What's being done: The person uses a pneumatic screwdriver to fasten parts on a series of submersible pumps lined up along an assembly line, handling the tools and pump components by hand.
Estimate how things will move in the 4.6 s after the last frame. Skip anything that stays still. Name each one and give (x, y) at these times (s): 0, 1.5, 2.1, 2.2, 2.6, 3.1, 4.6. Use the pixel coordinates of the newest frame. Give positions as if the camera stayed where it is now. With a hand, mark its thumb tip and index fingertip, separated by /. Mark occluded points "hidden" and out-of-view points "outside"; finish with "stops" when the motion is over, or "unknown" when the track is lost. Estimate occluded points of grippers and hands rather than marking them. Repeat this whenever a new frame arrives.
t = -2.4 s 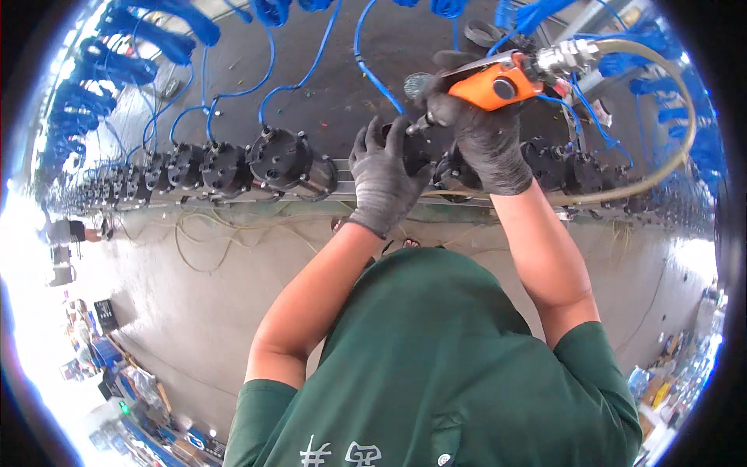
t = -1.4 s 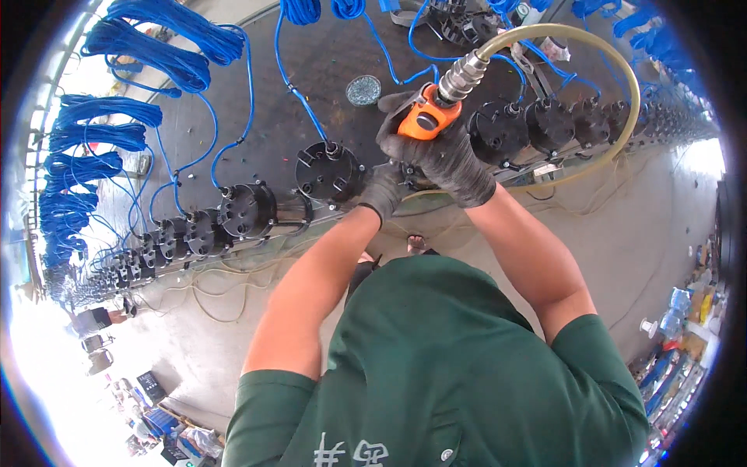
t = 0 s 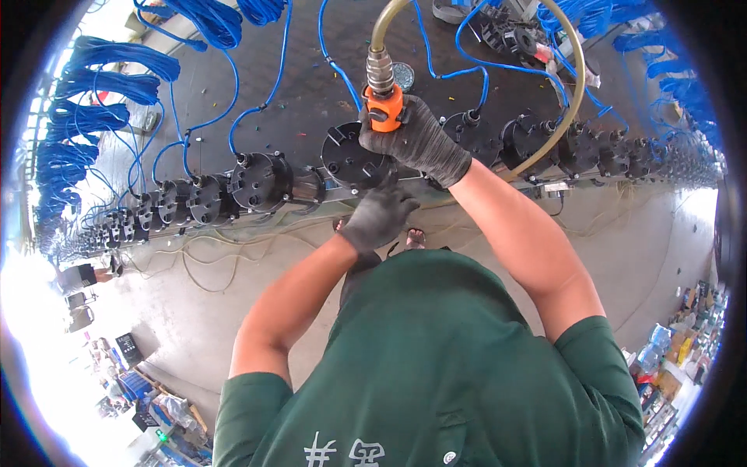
orange pneumatic screwdriver with air hose: (383, 109) (376, 100) (374, 98) (378, 93) (377, 95) (385, 105) (408, 88)
steel submersible pump with black cap and blue cable: (358, 158) (360, 163) (362, 163) (362, 163) (366, 162) hidden (375, 160)
left hand: (401, 216)/(412, 201) (364, 191)/(348, 148) (364, 190)/(350, 149) (366, 191)/(351, 150) (374, 188)/(352, 147) (372, 67)/(382, 61) (424, 103)/(410, 71)
right hand: (362, 139)/(362, 119) (357, 142)/(357, 118) (357, 139)/(358, 113) (358, 137)/(359, 114) (358, 133)/(361, 110) (397, 97)/(376, 93) (412, 93)/(397, 81)

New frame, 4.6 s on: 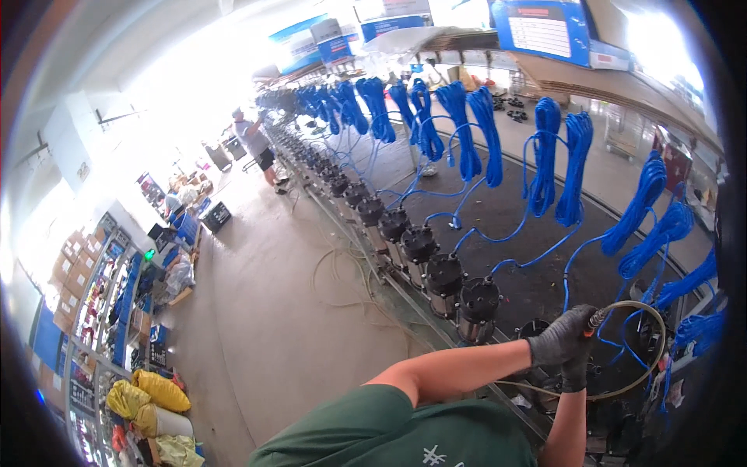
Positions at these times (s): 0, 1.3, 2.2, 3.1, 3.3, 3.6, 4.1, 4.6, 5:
orange pneumatic screwdriver with air hose: (586, 330) (585, 335) (595, 338) (579, 317) (572, 320) (575, 317) (577, 327) (569, 319) (568, 318)
left hand: (589, 343)/(598, 322) (589, 341)/(594, 318) (593, 342)/(600, 327) (585, 334)/(592, 312) (582, 321)/(585, 300) (549, 315)/(552, 312) (543, 328)/(551, 319) (549, 329)/(556, 318) (549, 322)/(555, 311)
right hand: (582, 335)/(582, 321) (578, 338)/(575, 325) (589, 344)/(584, 332) (582, 316)/(570, 307) (560, 327)/(560, 314) (552, 327)/(563, 317) (551, 338)/(562, 323) (546, 331)/(555, 322) (546, 334)/(554, 323)

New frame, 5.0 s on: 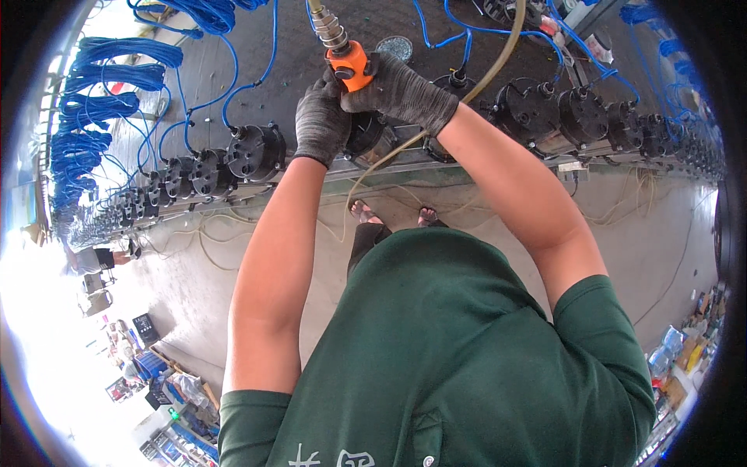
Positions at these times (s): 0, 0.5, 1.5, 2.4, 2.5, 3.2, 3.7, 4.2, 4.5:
orange pneumatic screwdriver with air hose: (350, 67) (362, 63) (478, 82) (488, 80) (480, 83) (418, 112) (391, 121) (352, 107) (362, 110)
steel submersible pump with black cap and blue cable: (365, 134) (369, 131) (355, 92) (373, 131) (365, 131) (368, 130) (369, 126) (355, 147) (359, 144)
left hand: (348, 89)/(346, 73) (357, 97)/(354, 77) (351, 30)/(347, 37) (383, 101)/(377, 92) (377, 100)/(367, 90) (378, 97)/(371, 91) (376, 101)/(369, 90) (351, 81)/(358, 78) (349, 75)/(360, 74)
right hand: (344, 107)/(343, 87) (345, 105)/(342, 80) (473, 70)/(466, 66) (476, 73)/(460, 63) (462, 79)/(459, 66) (380, 118)/(399, 93) (357, 139)/(364, 105) (338, 132)/(337, 101) (339, 131)/(340, 100)

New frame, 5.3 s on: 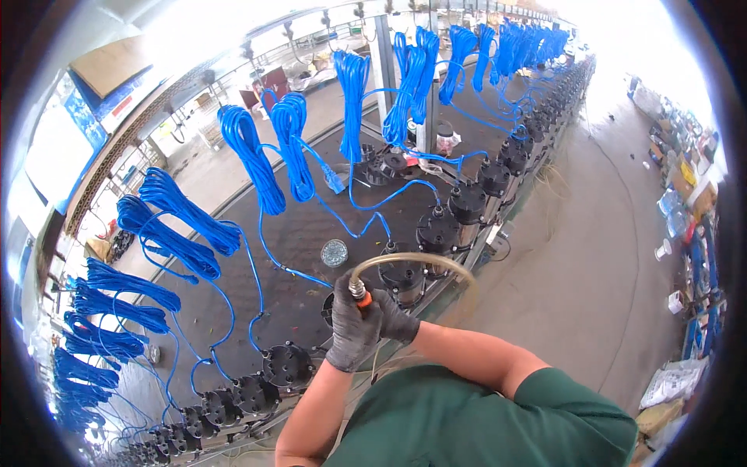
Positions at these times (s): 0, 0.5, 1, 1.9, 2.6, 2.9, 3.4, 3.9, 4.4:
orange pneumatic screwdriver with air hose: (363, 300) (358, 304) (359, 302) (373, 312) (376, 290) (372, 292) (370, 298) (365, 301) (353, 301)
left hand: (375, 305)/(357, 273) (371, 311)/(354, 284) (375, 301)/(350, 276) (376, 326)/(357, 304) (374, 324)/(360, 307) (377, 326)/(361, 305) (373, 328)/(354, 303) (380, 300)/(347, 267) (370, 309)/(354, 283)
right hand: (350, 320)/(341, 290) (349, 320)/(338, 292) (347, 316)/(335, 295) (359, 329)/(354, 315) (361, 316)/(361, 301) (359, 317)/(356, 298) (355, 322)/(352, 307) (357, 310)/(347, 296) (355, 291)/(336, 291)

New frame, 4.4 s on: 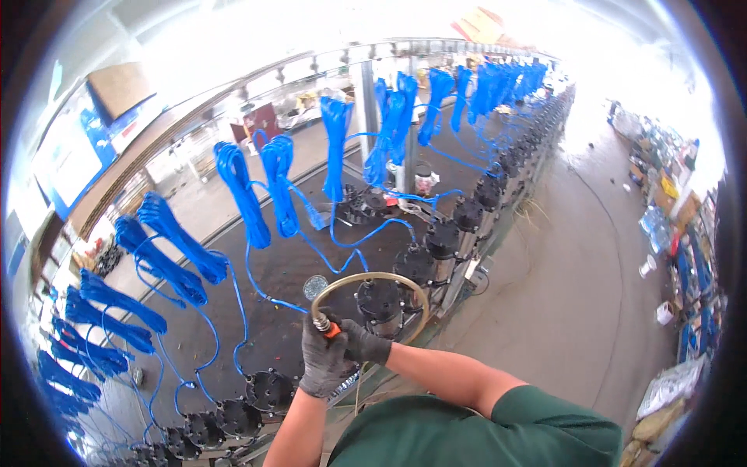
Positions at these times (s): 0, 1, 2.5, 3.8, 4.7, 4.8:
orange pneumatic screwdriver with air hose: (330, 330) (322, 328) (346, 322) (351, 305) (318, 329) (318, 332)
left hand: (346, 338)/(330, 313) (337, 336)/(320, 314) (329, 322)/(310, 301) (321, 352)/(307, 346) (348, 358)/(327, 353) (348, 357)/(329, 351)
right hand: (332, 322)/(314, 321) (323, 338)/(311, 331) (334, 346)/(332, 330) (333, 328)/(324, 303) (315, 360)/(303, 344) (316, 362)/(305, 347)

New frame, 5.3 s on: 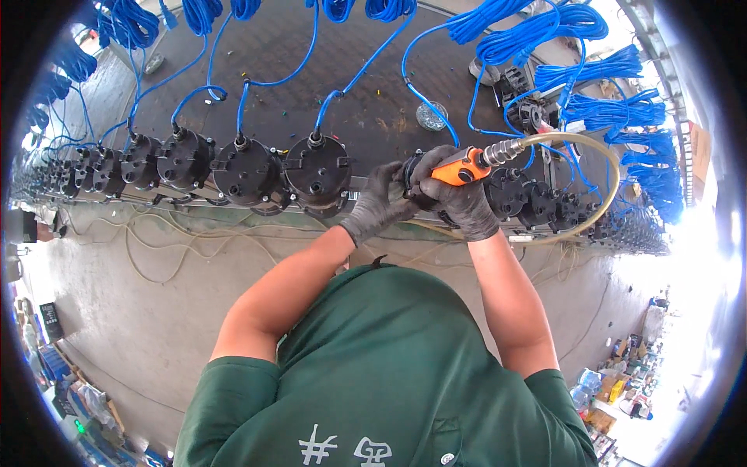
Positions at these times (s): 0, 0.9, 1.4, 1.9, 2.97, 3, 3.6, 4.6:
orange pneumatic screwdriver with air hose: (461, 168) (498, 130) (473, 130) (467, 125) (487, 115) (489, 117) (481, 117) (481, 107)
steel submersible pump with black cap and blue cable: (425, 182) (441, 183) (432, 186) (435, 183) (438, 192) stops
left hand: (416, 204)/(400, 168) (445, 216)/(415, 153) (440, 216)/(414, 160) (437, 217)/(418, 161) (493, 133)/(487, 92) (494, 133)/(489, 95) (485, 136)/(489, 107) (482, 124)/(482, 93)
right hand: (421, 191)/(422, 168) (468, 125)/(478, 109) (442, 128)/(460, 113) (437, 127)/(452, 115) (484, 116)/(463, 100) (483, 117)/(462, 102) (466, 115)/(456, 105) (467, 113)/(455, 101)

